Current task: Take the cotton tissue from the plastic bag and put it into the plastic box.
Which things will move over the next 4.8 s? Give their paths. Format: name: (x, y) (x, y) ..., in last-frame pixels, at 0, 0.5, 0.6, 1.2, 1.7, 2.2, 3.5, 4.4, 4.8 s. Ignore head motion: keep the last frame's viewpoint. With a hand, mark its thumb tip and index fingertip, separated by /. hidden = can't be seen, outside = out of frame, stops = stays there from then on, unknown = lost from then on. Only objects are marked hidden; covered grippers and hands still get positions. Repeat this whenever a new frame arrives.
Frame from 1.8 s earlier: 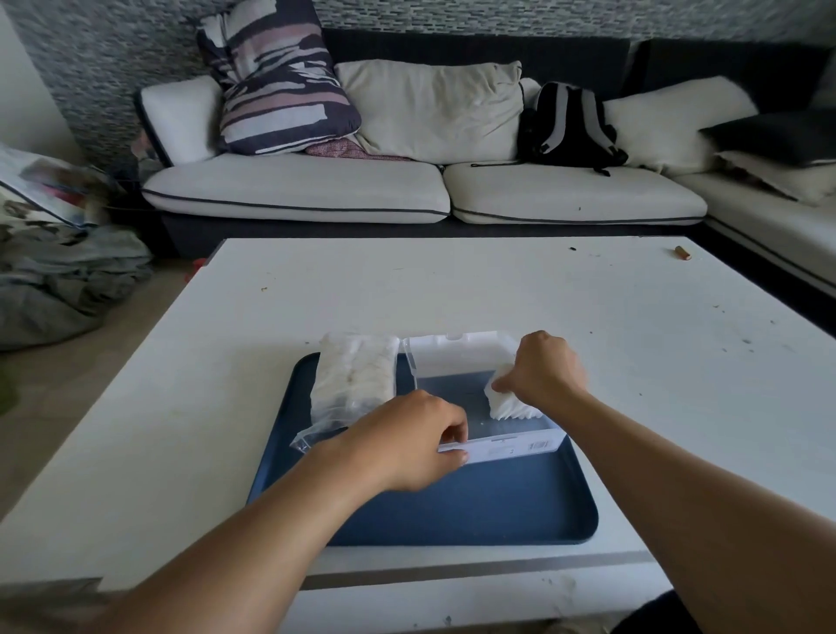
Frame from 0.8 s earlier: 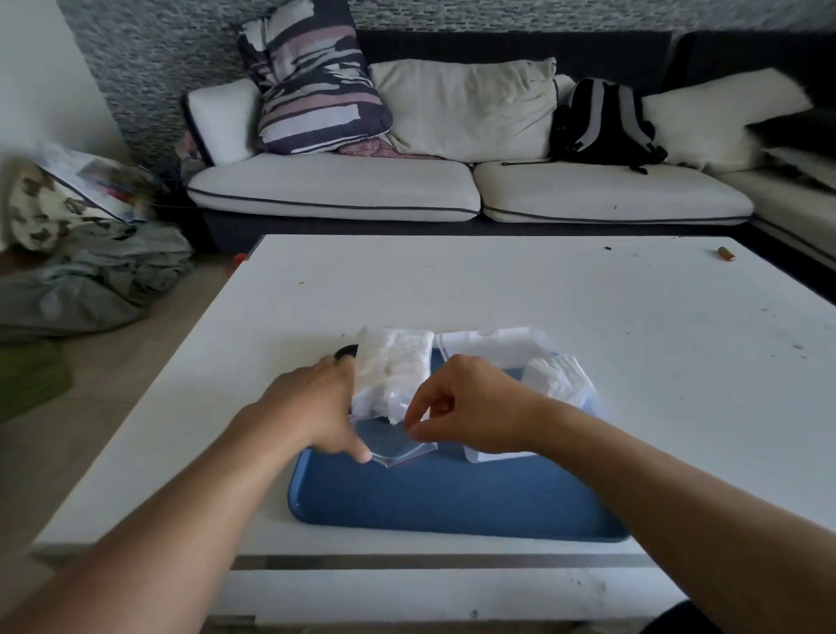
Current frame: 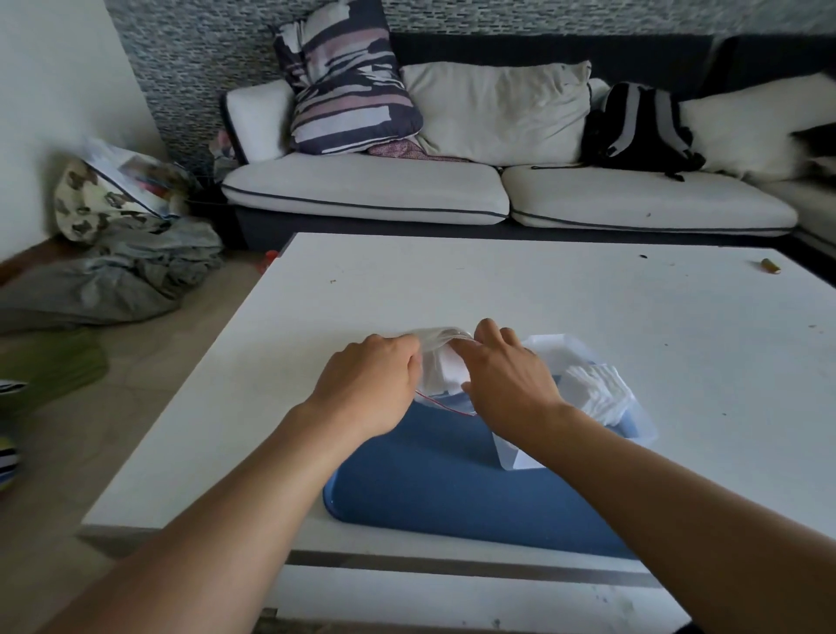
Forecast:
clear plastic zip bag: (438, 370) (432, 380) (433, 376) (425, 378) (436, 389) (465, 427) stops
stack of white cotton pads: (448, 370) (444, 392) (444, 393) (439, 411) (483, 342) (480, 365) (462, 342) (462, 341) (467, 346)
left hand: (410, 345)/(401, 365) (416, 393)/(396, 364) (419, 382)/(396, 362) (408, 381)/(388, 360) (423, 401)/(392, 367) (456, 296)/(514, 342) (470, 294)/(500, 319) (479, 305)/(504, 321) (487, 321)/(513, 328)
right hand: (476, 385)/(453, 338) (464, 388)/(447, 363) (463, 392)/(446, 363) (444, 413)/(437, 397) (488, 338)/(487, 328) (501, 348)/(459, 332) (477, 336)/(463, 312) (496, 314)/(472, 320) (478, 335)/(478, 332)

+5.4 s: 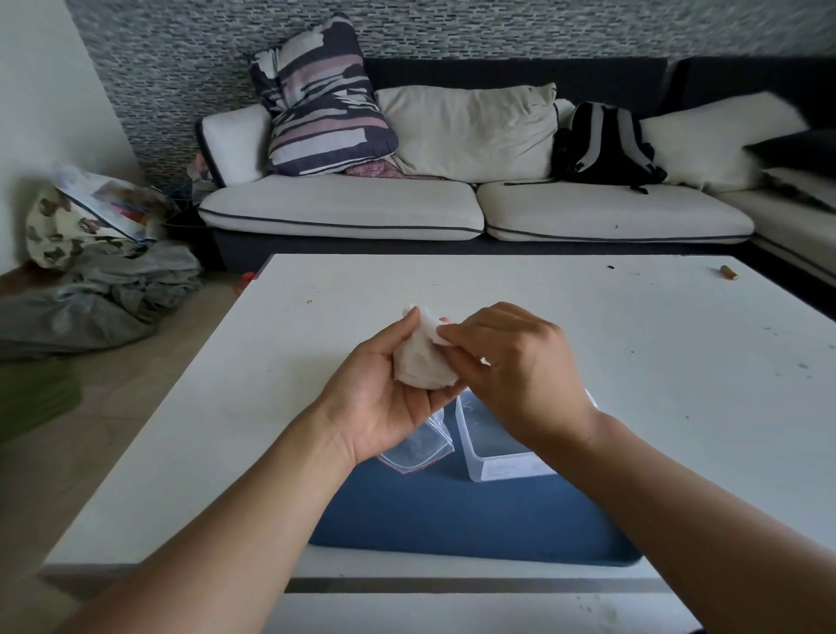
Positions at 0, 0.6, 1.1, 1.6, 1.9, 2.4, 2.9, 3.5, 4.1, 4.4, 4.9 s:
stack of white cotton pads: (425, 356) (409, 352) (422, 353) (423, 357) (421, 365) (430, 355) (427, 352) (428, 351) (435, 350) (433, 355) (450, 360)
left hand: (426, 311)/(459, 322) (422, 318)/(448, 329) (433, 332)/(460, 331) (445, 356)/(469, 336) (442, 333)/(473, 335) (438, 365)/(467, 339) (428, 309)/(467, 325) (427, 311)/(456, 321) (437, 311)/(472, 324) (427, 302)/(468, 326) (473, 340)/(492, 348)
right hand: (451, 330)/(449, 335) (429, 354)/(425, 343) (456, 333)/(446, 345) (446, 339)/(442, 348) (442, 362)/(438, 351) (468, 314)/(476, 327) (453, 346)/(454, 341) (422, 369)/(434, 348) (456, 322)/(460, 331) (424, 363)/(436, 334) (420, 407)/(432, 306)

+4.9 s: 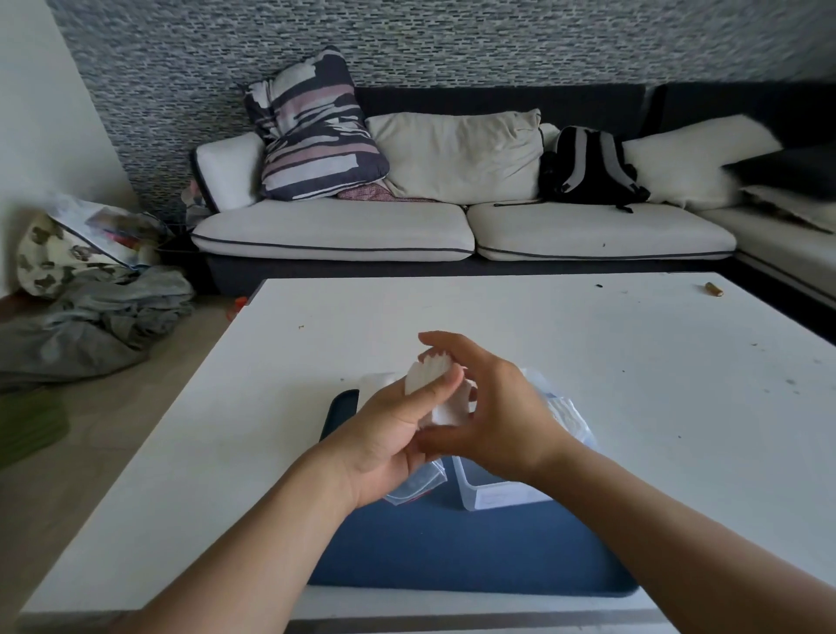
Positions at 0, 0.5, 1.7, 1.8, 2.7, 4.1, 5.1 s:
clear plastic zip bag: (418, 481) (418, 481) (418, 481) (418, 481) (418, 481) (388, 422) (396, 406)
stack of white cotton pads: (438, 390) (435, 394) (461, 393) (470, 389) (513, 437) (521, 436) (521, 436)
left hand: (460, 371)/(479, 376) (434, 345)/(477, 366) (399, 337)/(436, 354) (409, 335)/(439, 362) (504, 511)/(490, 494) (354, 452)/(356, 451) (355, 437)/(369, 431)
right hand: (409, 438)/(420, 335) (415, 432)/(427, 337) (424, 372)/(428, 389) (440, 372)/(458, 383) (510, 424)/(529, 394) (410, 467)/(407, 430) (392, 462)/(390, 450)

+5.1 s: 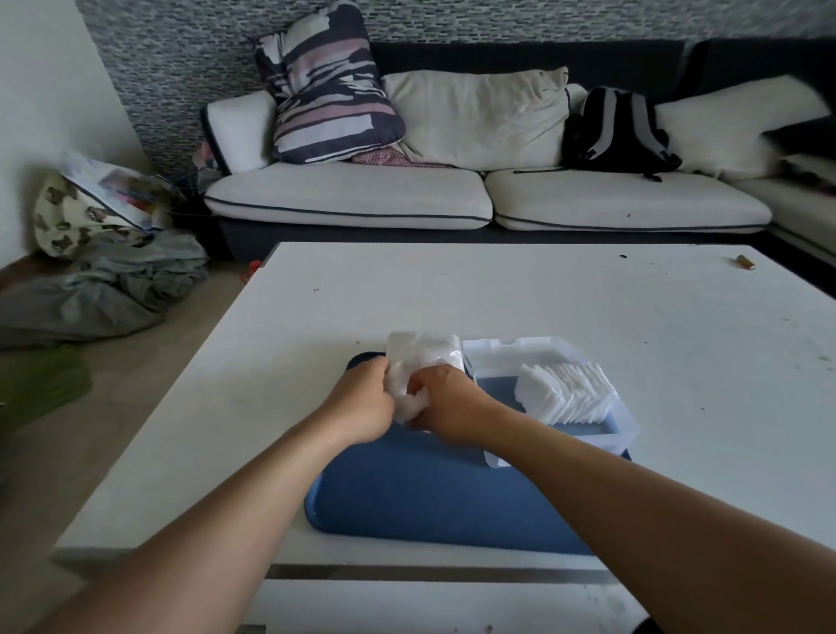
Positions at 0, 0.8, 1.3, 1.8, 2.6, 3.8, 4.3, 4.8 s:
clear plastic zip bag: (418, 363) (450, 433) stops
stack of white cotton pads: (409, 399) (452, 354) (447, 343) (452, 333) (455, 326) (522, 402) (523, 402) hidden
left hand: (374, 396)/(387, 391) (422, 300)/(447, 323) (438, 311)/(456, 332) (435, 307)/(485, 317) (441, 293)/(436, 285) (517, 421)/(516, 408) (523, 462)/(510, 450) (520, 456)/(497, 466)
right hand: (410, 422)/(408, 410) (442, 319)/(425, 335) (466, 282)/(445, 328) (409, 354)/(416, 288) (456, 304)/(433, 333) (513, 400)/(524, 389) (504, 382)/(538, 363) (495, 385)/(514, 414)

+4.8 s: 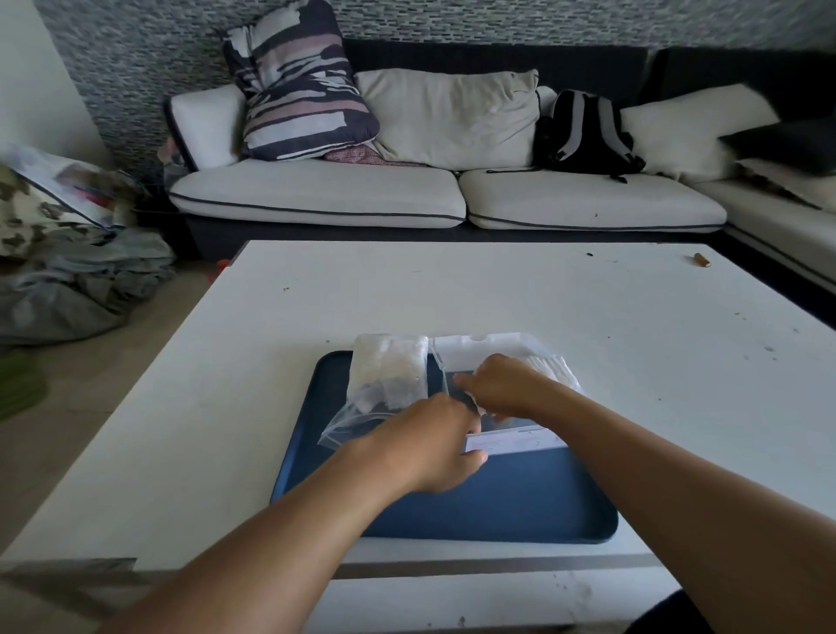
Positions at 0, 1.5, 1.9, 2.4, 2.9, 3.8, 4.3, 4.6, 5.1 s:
clear plastic zip bag: (381, 384) (387, 380) (381, 400) (382, 418) (361, 380) stops
stack of white cotton pads: hidden (397, 381) (391, 396) (390, 371) (427, 362) (420, 403) (412, 365) (428, 354) (474, 351)
left hand: (484, 450)/(461, 460) (392, 393)/(364, 368) (361, 398)/(357, 374) (354, 396)/(346, 367) (400, 300)/(418, 314) (425, 321)/(463, 345) (375, 292)/(446, 338) (387, 287)/(455, 352) (416, 284)/(430, 315)
right hand: (462, 382)/(480, 409) (412, 381)/(393, 359) (401, 400)/(391, 386) (389, 374)/(394, 352) (409, 329)/(391, 331) (387, 328)/(401, 292) (384, 386)/(387, 312) (433, 347)/(418, 332) (473, 346)/(479, 349)

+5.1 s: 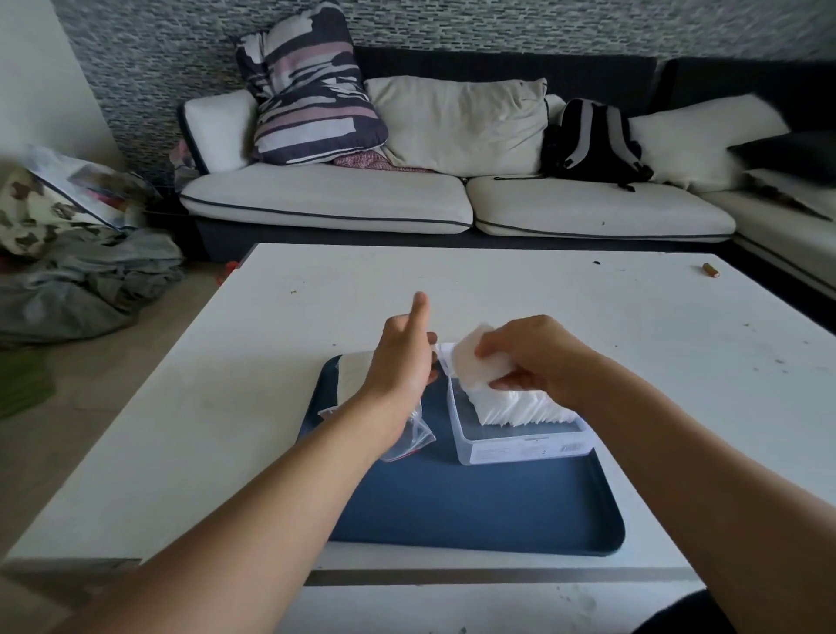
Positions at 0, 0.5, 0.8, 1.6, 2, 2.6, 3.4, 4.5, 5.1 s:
clear plastic zip bag: (359, 386) (359, 386) (359, 386) (359, 386) (368, 392) (383, 374) (385, 370) (307, 411) (307, 411)
stack of white cotton pads: (481, 358) (476, 401) (481, 402) (470, 385) (477, 392) (477, 392) (477, 392) hidden hidden
stack of white cotton pads: hidden hidden hidden hidden hidden hidden (382, 396) (397, 355) (413, 358)
left hand: (424, 290)/(437, 321) (471, 449)/(469, 430) (476, 453)/(469, 437) (461, 451)/(475, 430) (360, 434)/(325, 440) (367, 351)/(352, 375) (374, 375)/(361, 387) (365, 309)/(422, 332) (373, 289)/(427, 329)
right hand: (480, 353)/(485, 355) (480, 408)/(491, 377) (479, 392)/(500, 355) (476, 420)/(473, 431) (391, 440)/(409, 456) (396, 387)/(388, 370) (382, 408)/(382, 407) (395, 391)/(382, 338) (398, 335)/(388, 333)

